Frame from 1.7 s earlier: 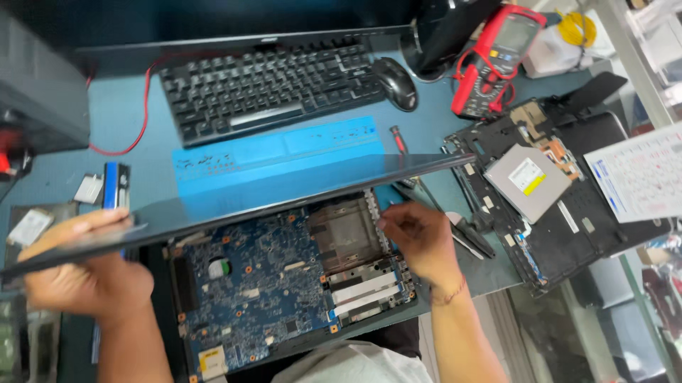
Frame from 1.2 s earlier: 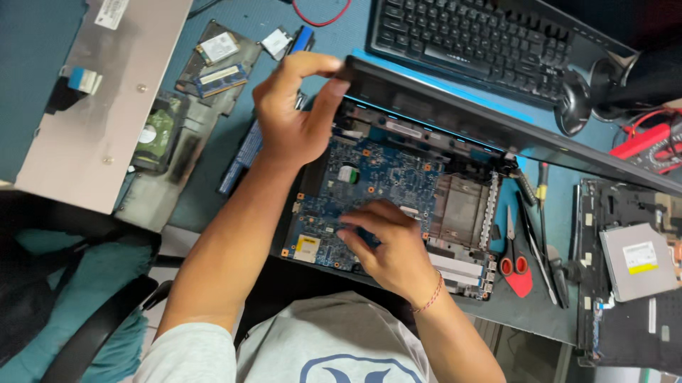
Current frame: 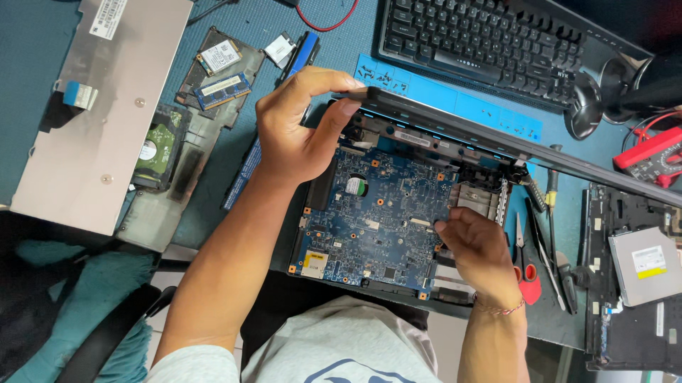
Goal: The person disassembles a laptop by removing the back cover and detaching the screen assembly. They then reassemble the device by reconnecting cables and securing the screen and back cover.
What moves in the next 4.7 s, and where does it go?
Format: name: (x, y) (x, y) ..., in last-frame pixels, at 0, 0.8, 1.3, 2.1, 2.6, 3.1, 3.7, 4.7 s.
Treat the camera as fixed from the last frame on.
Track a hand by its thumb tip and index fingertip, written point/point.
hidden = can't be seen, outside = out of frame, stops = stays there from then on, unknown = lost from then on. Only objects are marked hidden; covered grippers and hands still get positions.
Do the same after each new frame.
right hand: (442, 232)/(445, 229) (446, 226)/(446, 221) (445, 225)/(446, 219) (444, 226)/(447, 217) (444, 223)/(448, 217) (444, 225)/(450, 218) (443, 220)/(444, 215) (421, 220)/(441, 207)

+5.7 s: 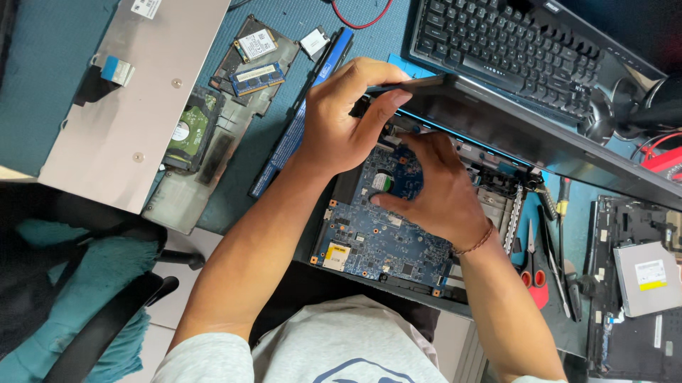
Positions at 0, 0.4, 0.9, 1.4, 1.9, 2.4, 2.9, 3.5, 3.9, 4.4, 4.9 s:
partly disassembled black laptop with blue motherboard: (448, 191) (441, 188) (432, 188) (433, 186) (433, 186) (441, 192) (440, 197) (440, 196) (444, 198) stops
right hand: (375, 208)/(400, 143) (395, 177)/(406, 140) (349, 256)/(358, 227) (338, 267)/(340, 244) (339, 260)/(340, 240) (450, 273)/(458, 257) (438, 271)/(453, 253) (441, 270)/(454, 254) (442, 255)/(458, 241) (448, 241)/(459, 246) (443, 241)/(455, 242)

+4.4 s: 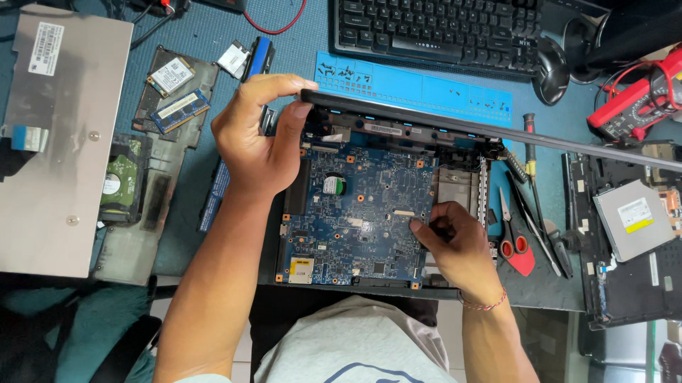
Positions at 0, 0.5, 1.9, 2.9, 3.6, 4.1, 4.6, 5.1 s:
partly disassembled black laptop with blue motherboard: (391, 195) (396, 194) (421, 196) (421, 205) (427, 183) (414, 180) (412, 185) (408, 182)
left hand: (301, 106)/(302, 94) (308, 103)/(310, 91) (306, 150)/(321, 125) (339, 298)/(291, 255) (332, 293)/(252, 231) (326, 290)/(277, 243) (322, 300)/(303, 239) (320, 296)/(310, 236)
right hand: (416, 231)/(429, 233) (412, 231)/(427, 230) (630, 163)/(643, 148) (577, 158)/(546, 139) (543, 163)/(538, 141) (538, 155)/(536, 151) (541, 154)/(539, 164) (535, 156)/(536, 153)

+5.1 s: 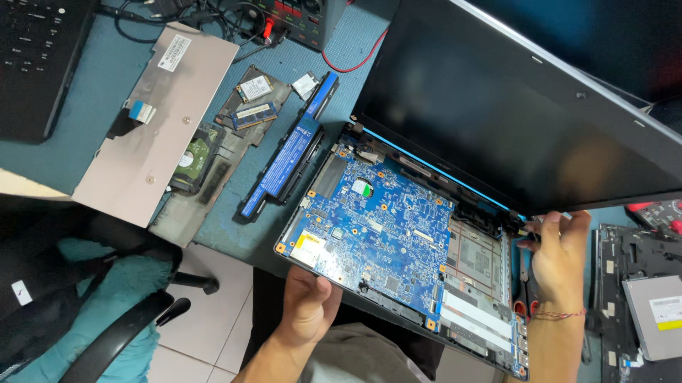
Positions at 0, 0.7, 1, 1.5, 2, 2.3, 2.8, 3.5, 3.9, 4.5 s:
partly disassembled black laptop with blue motherboard: (428, 213) (421, 211) (418, 215) (418, 218) (414, 218) (416, 214) (418, 218) (419, 219) (424, 223) (430, 242)
left hand: (327, 287)/(330, 238) (326, 285)/(317, 244) (316, 282)/(318, 255) (312, 283)/(318, 257) (311, 282)/(309, 252) (311, 281)/(311, 248) (314, 285)/(313, 258) (310, 293)/(313, 258) (311, 301)/(285, 239) (319, 337)/(294, 290)
right hand: (557, 218)/(559, 216) (566, 222)/(563, 225) (565, 221)/(561, 226) (564, 223)/(561, 233) (563, 222)/(558, 229) (560, 223)/(555, 230) (557, 225)/(552, 231) (562, 227)/(558, 231) (567, 226)/(566, 226) (569, 245)/(567, 238)

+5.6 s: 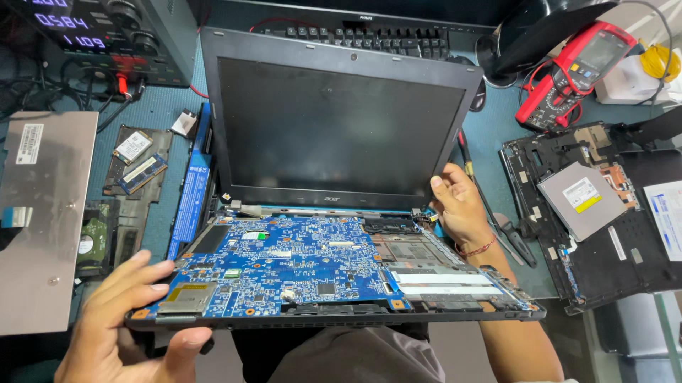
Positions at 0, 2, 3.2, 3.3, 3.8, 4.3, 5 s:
partly disassembled black laptop with blue motherboard: (332, 229) (360, 169) (286, 198) (285, 198) (280, 195) (276, 197) (259, 213)
left hand: (201, 324)/(155, 286) (166, 209)/(141, 161) (181, 190)/(145, 166) (177, 186)/(144, 162) (173, 180)/(142, 157) (159, 187)/(139, 160) (142, 194)/(134, 186)
right hand: (434, 183)/(431, 175) (503, 148)/(488, 167) (213, 177)/(228, 156) (211, 176)/(227, 153) (204, 166)/(222, 148) (205, 169)/(225, 150) (199, 172)/(224, 159)

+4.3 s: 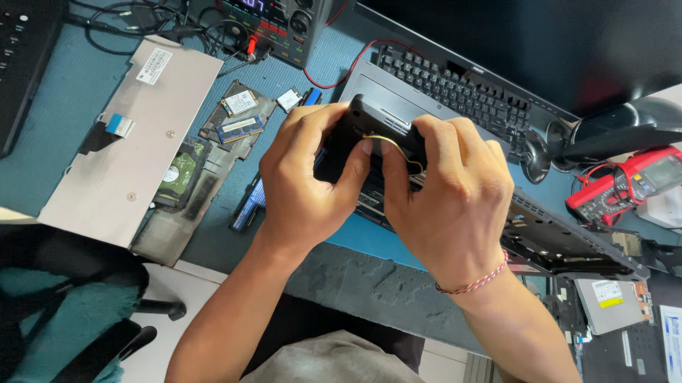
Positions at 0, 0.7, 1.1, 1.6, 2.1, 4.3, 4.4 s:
partly disassembled black laptop with blue motherboard: (458, 189) (447, 197) (442, 192) (441, 187) (441, 187) (517, 217) (463, 206)
left hand: (361, 144)/(351, 116) (355, 146)/(347, 136) (352, 144)/(345, 134) (350, 142)/(351, 106) (351, 145)/(356, 102) (320, 162)/(321, 155) (335, 201)/(319, 173)
right hand: (392, 144)/(418, 135) (386, 145)/(414, 142) (388, 143)/(414, 140) (386, 145)/(412, 142) (386, 148)/(412, 144) (617, 293)/(616, 278) (613, 291)/(615, 277)

